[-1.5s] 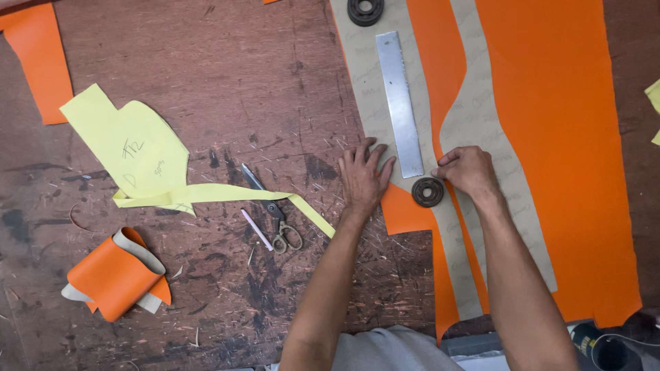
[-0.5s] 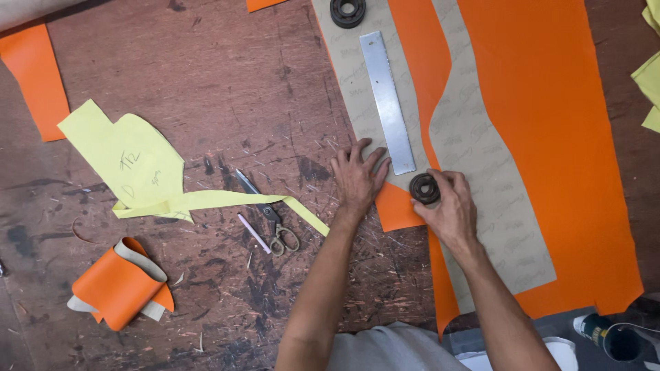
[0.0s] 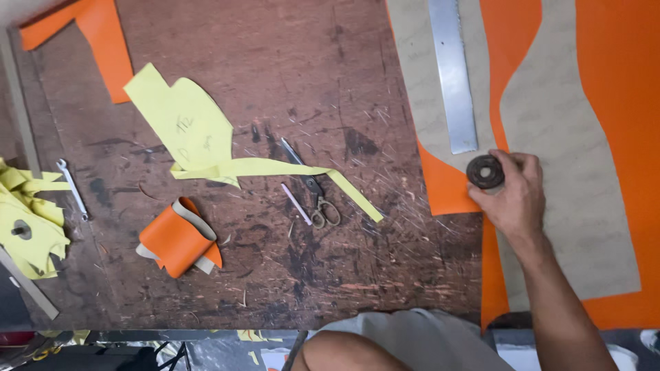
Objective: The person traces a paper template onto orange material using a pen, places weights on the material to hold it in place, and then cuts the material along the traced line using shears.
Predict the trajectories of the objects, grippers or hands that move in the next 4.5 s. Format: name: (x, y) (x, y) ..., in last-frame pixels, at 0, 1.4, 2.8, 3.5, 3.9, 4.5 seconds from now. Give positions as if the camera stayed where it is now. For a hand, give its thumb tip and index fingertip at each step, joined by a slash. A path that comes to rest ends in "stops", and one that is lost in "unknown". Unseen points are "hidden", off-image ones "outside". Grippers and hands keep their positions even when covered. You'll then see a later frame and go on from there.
round metal bearing weight: (485, 172) (467, 141) (406, 63) (408, 65) (431, 92) (438, 96)
flat steel ruler bar: (452, 67) (452, 67) (440, 61) (458, 50) (488, 82) (498, 203)
left hand: (517, 349)/(554, 344) (440, 168)/(437, 141) (402, 58)/(395, 60) (406, 61)/(396, 61) (431, 87)/(422, 83) (440, 116)/(424, 98)
right hand: (470, 187)/(492, 153) (456, 157)/(482, 123) (434, 127)/(463, 102) (462, 110)/(466, 99) (488, 132)/(490, 121) (498, 247)/(521, 215)

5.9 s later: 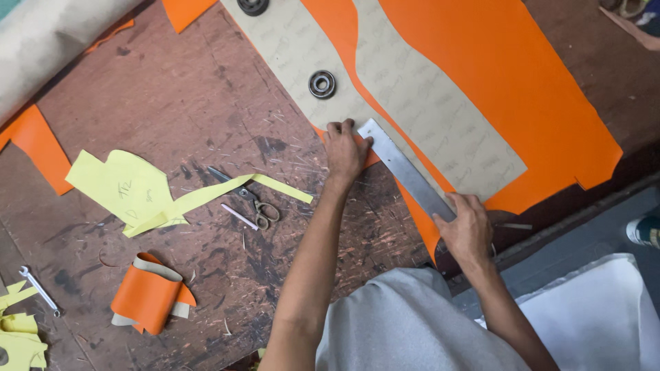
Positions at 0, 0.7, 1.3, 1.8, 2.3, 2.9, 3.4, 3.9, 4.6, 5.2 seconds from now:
large metal shears: (245, 194) (245, 194) (245, 194) (245, 194) (245, 194) (245, 194) (230, 177) (302, 213) (408, 207) (513, 289)
left hand: (371, 141)/(351, 121) (368, 143)/(361, 129) (368, 146)/(360, 129) (369, 148)/(361, 132) (369, 149)/(361, 133) (358, 141)/(350, 125) (260, 184)/(234, 185) (309, 221)/(307, 216) (404, 228)/(409, 200) (444, 221)/(436, 198)
right hand: (435, 217)/(450, 193) (441, 234)/(457, 213) (455, 244)/(470, 226) (454, 245)/(470, 230) (453, 245)/(471, 230) (441, 235)/(460, 217) (353, 216)/(354, 206) (350, 227)/(344, 222) (424, 249)/(409, 243) (529, 330)/(525, 322)

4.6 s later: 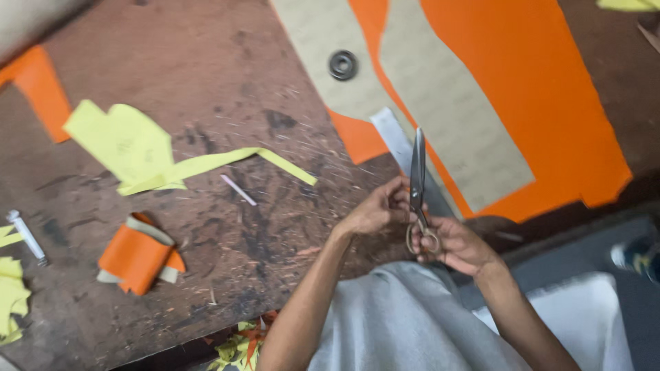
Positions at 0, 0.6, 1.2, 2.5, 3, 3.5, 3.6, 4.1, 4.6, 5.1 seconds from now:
large metal shears: (418, 196) (510, 283) (487, 264) (492, 264) (489, 263) (489, 268) (488, 266) (483, 259) (481, 251) (476, 241)
left hand: (413, 216)/(420, 189) (449, 213)/(445, 190) (445, 216)/(441, 187) (416, 213)/(439, 192) (421, 204)/(442, 191) (423, 201)/(442, 193) (423, 201)/(442, 192) (418, 207)/(440, 196) (420, 207)/(442, 197) (422, 211)/(441, 197)
right hand: (430, 237)/(416, 230) (521, 322)/(516, 315) (503, 300)/(497, 294) (505, 303)/(501, 295) (499, 302)/(495, 292) (496, 304)/(496, 295) (496, 302)/(495, 293) (492, 297)/(490, 286) (490, 286)/(488, 276) (484, 277)/(484, 268)

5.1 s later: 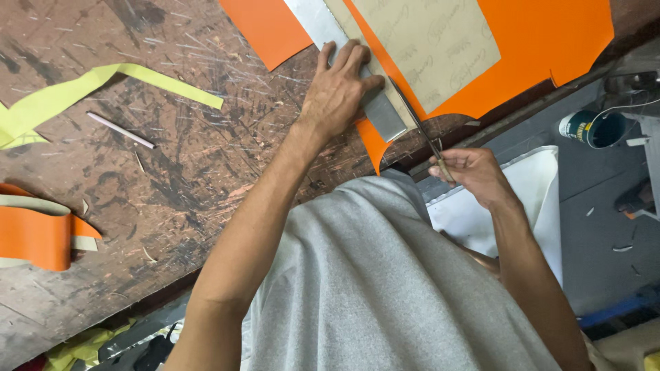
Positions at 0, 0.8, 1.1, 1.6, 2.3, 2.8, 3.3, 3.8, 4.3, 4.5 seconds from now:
large metal shears: (424, 132) (408, 113) (407, 110) (402, 104) (391, 89) (389, 79) (384, 71) (377, 61) (371, 53) (368, 47)
left hand: (359, 104)/(381, 82) (357, 114)/(380, 81) (358, 117)/(380, 82) (357, 119)/(379, 82) (358, 119)/(378, 83) (362, 116)/(382, 83) (358, 122)/(377, 87) (355, 118)/(375, 90) (358, 104)/(375, 92) (355, 108)/(374, 96)
right hand: (433, 171)/(432, 161) (420, 156)/(421, 147) (418, 153)/(418, 145) (414, 146)/(414, 138) (403, 133)/(403, 126) (401, 126)/(401, 118) (395, 115)/(396, 109) (391, 105)/(392, 100) (385, 98)/(388, 92) (383, 92)/(386, 87)

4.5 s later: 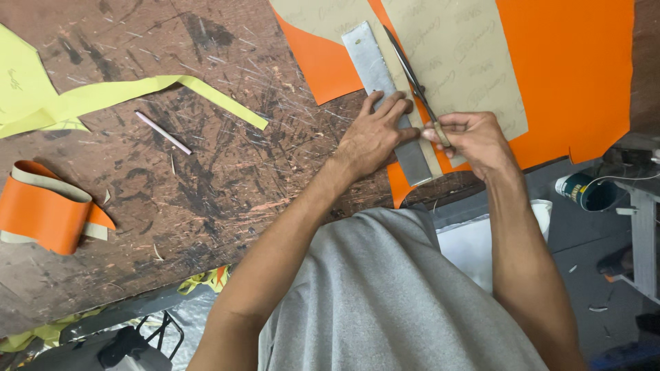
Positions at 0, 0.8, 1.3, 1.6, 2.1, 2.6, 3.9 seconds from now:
large metal shears: (418, 90) (410, 80) (407, 73) (405, 75) (402, 72) (397, 66) (380, 46)
left hand: (396, 143)/(415, 134) (396, 145)/(416, 135) (394, 147)/(415, 138) (393, 140)/(411, 129) (350, 18)/outside (351, 20)/outside (349, 21)/outside
right hand: (426, 133)/(427, 128) (418, 123)/(421, 117) (417, 119)/(419, 111) (416, 118)/(418, 111) (413, 116)/(414, 110) (406, 110)/(407, 106) (385, 89)/(389, 86)

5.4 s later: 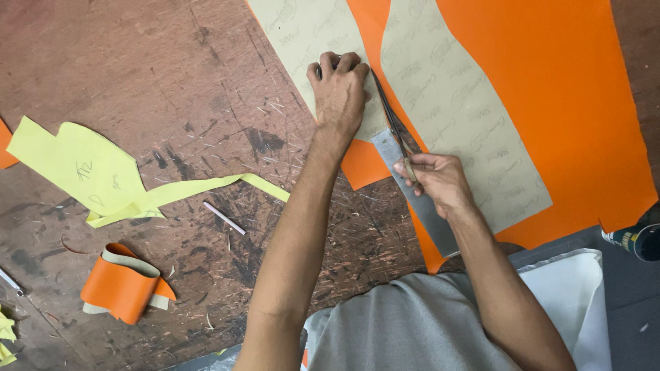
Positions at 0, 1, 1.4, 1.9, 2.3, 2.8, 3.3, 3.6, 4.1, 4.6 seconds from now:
large metal shears: (393, 126) (391, 117) (389, 113) (386, 107) (383, 103) (380, 93) (377, 84) (376, 82) (372, 70) (372, 61)
left hand: (363, 97)/(364, 69) (367, 102)/(367, 65) (369, 106)/(368, 67) (368, 109)/(361, 59) (368, 111)/(358, 57) (368, 112)/(358, 58) (367, 114)/(357, 60) (365, 112)/(356, 60) (361, 107)/(353, 58) (342, 43)/outside
right hand: (396, 167)/(400, 166) (389, 155)/(392, 154) (389, 152)/(392, 152) (384, 146)/(387, 144) (382, 139)/(385, 139) (381, 130)/(384, 131) (378, 121)/(382, 123) (378, 118)/(382, 119) (375, 107)/(379, 108) (375, 99)/(380, 101)

